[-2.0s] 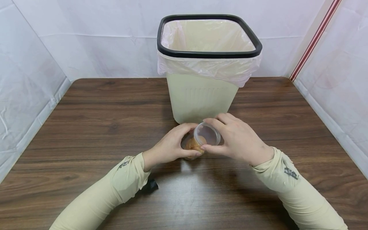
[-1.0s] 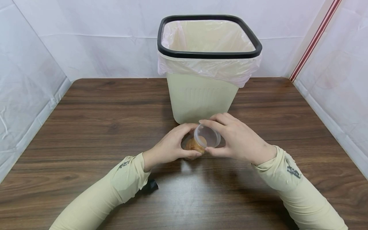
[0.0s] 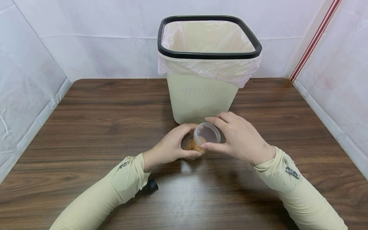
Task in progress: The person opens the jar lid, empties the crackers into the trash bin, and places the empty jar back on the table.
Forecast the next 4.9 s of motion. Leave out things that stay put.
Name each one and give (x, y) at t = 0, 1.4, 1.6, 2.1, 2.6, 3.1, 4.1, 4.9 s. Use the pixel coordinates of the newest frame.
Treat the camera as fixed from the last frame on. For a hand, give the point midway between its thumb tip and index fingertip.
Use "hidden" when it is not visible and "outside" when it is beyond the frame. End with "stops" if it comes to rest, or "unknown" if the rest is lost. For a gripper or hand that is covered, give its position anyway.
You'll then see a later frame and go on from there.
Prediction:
round clear plastic lid: (207, 135) (207, 135) (207, 136) (208, 134) (210, 133) (217, 126) (235, 121) (238, 123)
right hand: (200, 132) (202, 135) (202, 134) (202, 134) (204, 133) (211, 126) (227, 122) (230, 122)

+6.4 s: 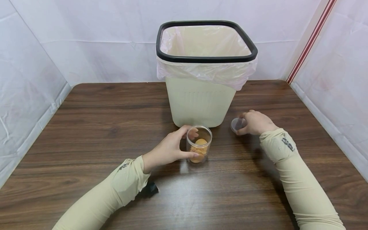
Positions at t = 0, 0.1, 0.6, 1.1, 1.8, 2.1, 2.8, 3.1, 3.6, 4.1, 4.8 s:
right hand: (232, 125) (232, 125) (232, 127) (231, 127) (230, 118) (229, 116) (228, 115) (227, 114) (227, 112) (228, 107) (237, 95)

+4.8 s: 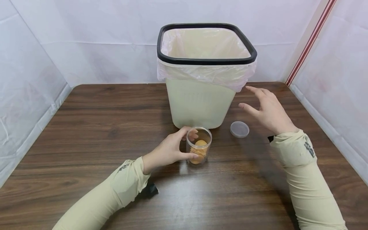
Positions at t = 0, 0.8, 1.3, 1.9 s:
right hand: (236, 97) (247, 85) (253, 70) (253, 49)

